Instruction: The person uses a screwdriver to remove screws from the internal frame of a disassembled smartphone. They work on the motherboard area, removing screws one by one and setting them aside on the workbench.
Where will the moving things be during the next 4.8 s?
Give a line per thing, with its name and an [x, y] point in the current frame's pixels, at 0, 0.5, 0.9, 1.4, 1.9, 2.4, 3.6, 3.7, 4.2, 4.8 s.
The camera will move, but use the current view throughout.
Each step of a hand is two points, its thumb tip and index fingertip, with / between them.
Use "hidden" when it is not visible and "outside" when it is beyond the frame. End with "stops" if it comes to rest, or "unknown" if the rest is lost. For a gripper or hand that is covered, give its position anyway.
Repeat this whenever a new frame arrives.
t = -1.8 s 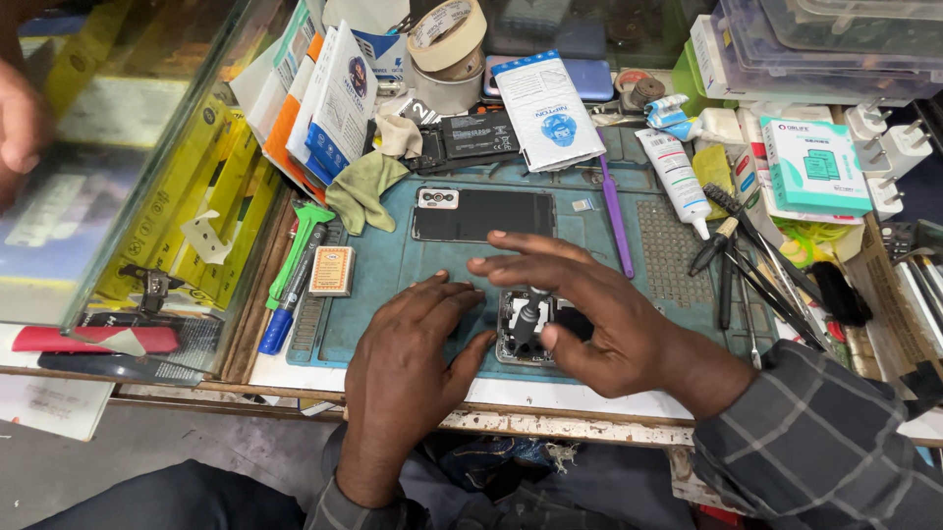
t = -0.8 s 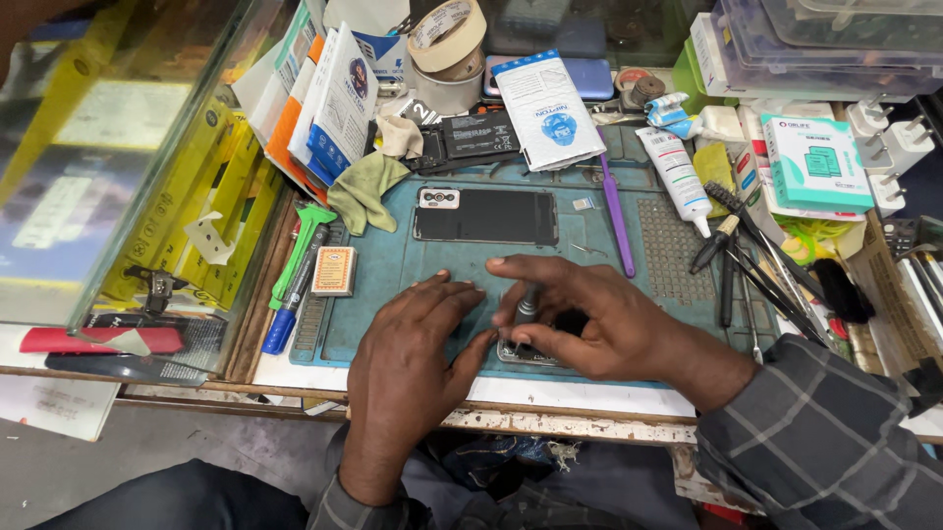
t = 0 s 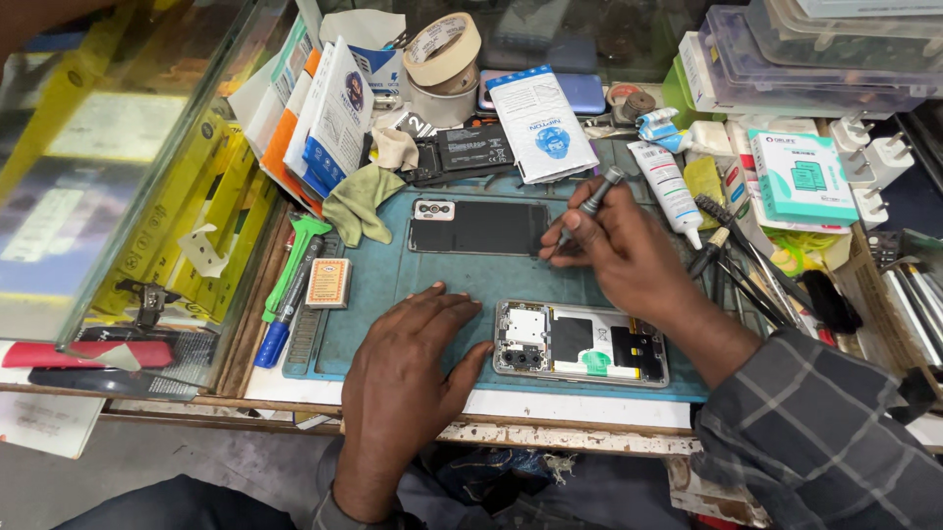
grey precision screwdriver: [588, 209] [593, 212] [600, 292] [578, 318] [577, 322] [570, 333] [563, 334] [565, 329] [567, 328] [570, 337]
right hand: [574, 215]/[573, 210] [571, 223]/[569, 207] [581, 319]/[584, 242] [558, 354]/[552, 284] [557, 358]/[554, 288] [564, 360]/[541, 310] [578, 347]/[541, 299] [562, 345]/[540, 297] [567, 347]/[543, 292] [590, 326]/[541, 292]

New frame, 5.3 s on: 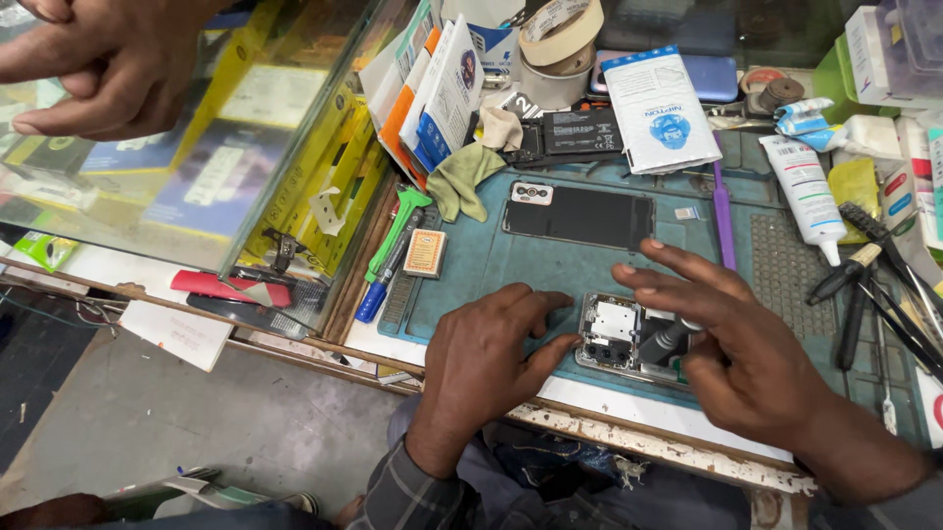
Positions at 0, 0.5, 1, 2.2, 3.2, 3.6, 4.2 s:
grey precision screwdriver: [663, 342] [657, 338] [663, 337] [673, 295] [737, 187] [692, 200] [753, 242]
right hand: [683, 331]/[641, 294] [662, 356]/[643, 288] [679, 343]/[640, 290] [663, 325]/[659, 281] [706, 216]/[721, 169] [669, 216]/[676, 200] [709, 267]/[721, 235]

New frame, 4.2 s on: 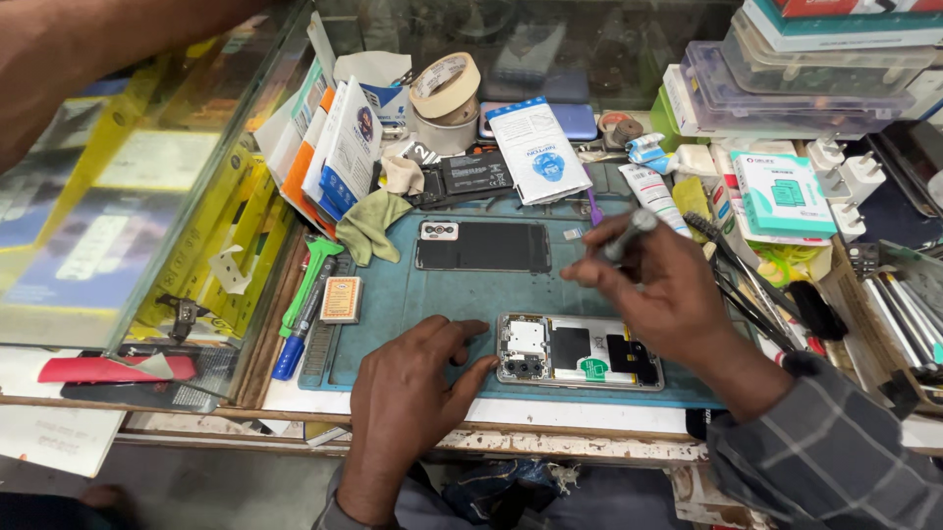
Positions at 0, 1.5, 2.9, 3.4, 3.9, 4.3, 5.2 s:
grey precision screwdriver: [617, 246] [569, 332] [570, 310] [567, 320] [569, 307] [588, 257] [591, 236]
right hand: [589, 271]/[594, 243] [553, 360]/[543, 306] [563, 335]/[539, 280] [551, 357]/[529, 284] [572, 334]/[551, 251] [581, 279]/[588, 203] [586, 232]/[590, 223]

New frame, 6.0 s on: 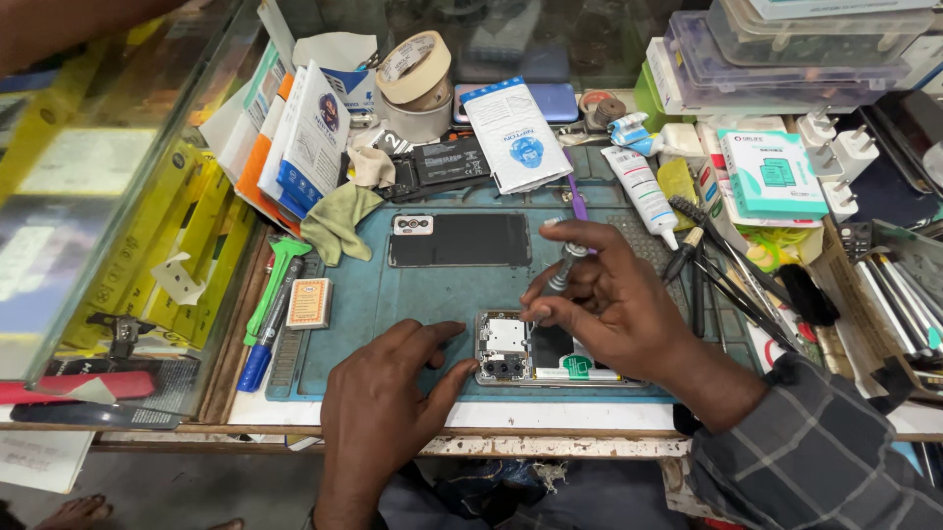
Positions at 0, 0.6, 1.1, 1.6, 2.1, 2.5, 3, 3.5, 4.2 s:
grey precision screwdriver: [558, 280] [539, 327] [543, 338] [537, 342] [535, 333] [540, 335] [535, 339] [532, 344] [534, 336]
right hand: [543, 307]/[546, 230] [530, 360]/[528, 297] [525, 378]/[526, 313] [522, 370]/[502, 330] [548, 339]/[505, 302] [564, 333]/[508, 304] [552, 334]/[499, 303] [569, 338]/[495, 310] [566, 338]/[500, 300]

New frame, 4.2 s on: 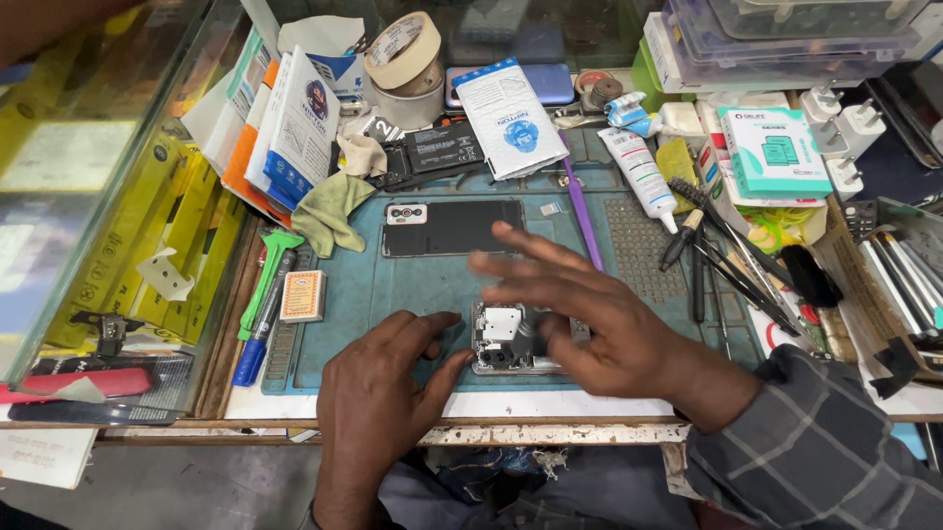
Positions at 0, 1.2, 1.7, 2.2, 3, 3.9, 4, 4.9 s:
grey precision screwdriver: [526, 330] [524, 322] [569, 229] [571, 201] [561, 208] [529, 285] [528, 284] [530, 301]
right hand: [560, 330]/[489, 294] [533, 350]/[497, 260] [557, 250]/[554, 200] [555, 220]/[567, 190] [546, 225]/[559, 195] [523, 315]/[510, 239] [522, 314]/[509, 240] [524, 325]/[507, 279]

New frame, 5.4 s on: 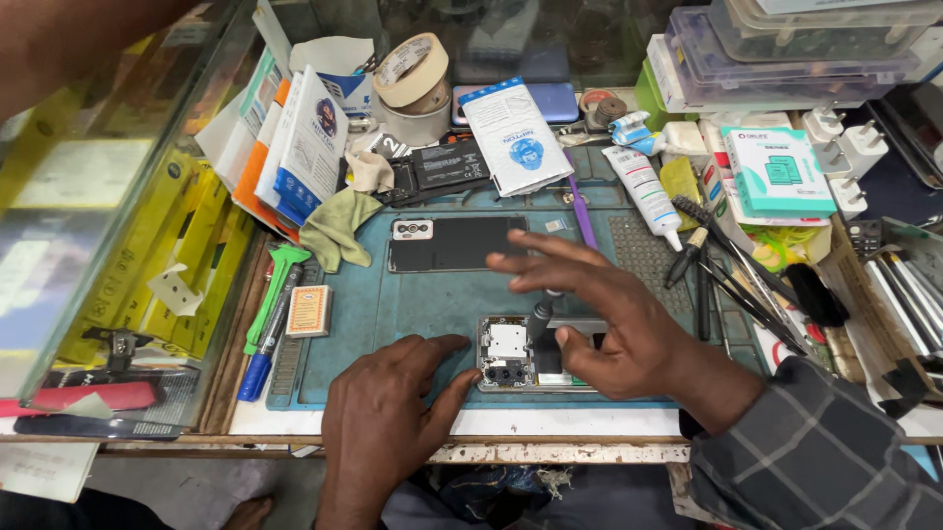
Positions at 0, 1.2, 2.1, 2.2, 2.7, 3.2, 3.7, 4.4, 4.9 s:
grey precision screwdriver: [541, 314] [541, 306] [545, 306] [546, 304] [541, 307] [543, 295] stops
right hand: [563, 335]/[521, 289] [563, 315]/[518, 263] [568, 313]/[518, 266] [546, 326]/[521, 268] [543, 330]/[513, 270] [539, 326]/[527, 228] [538, 322]/[526, 236] [533, 331]/[520, 246] [532, 331]/[521, 245]

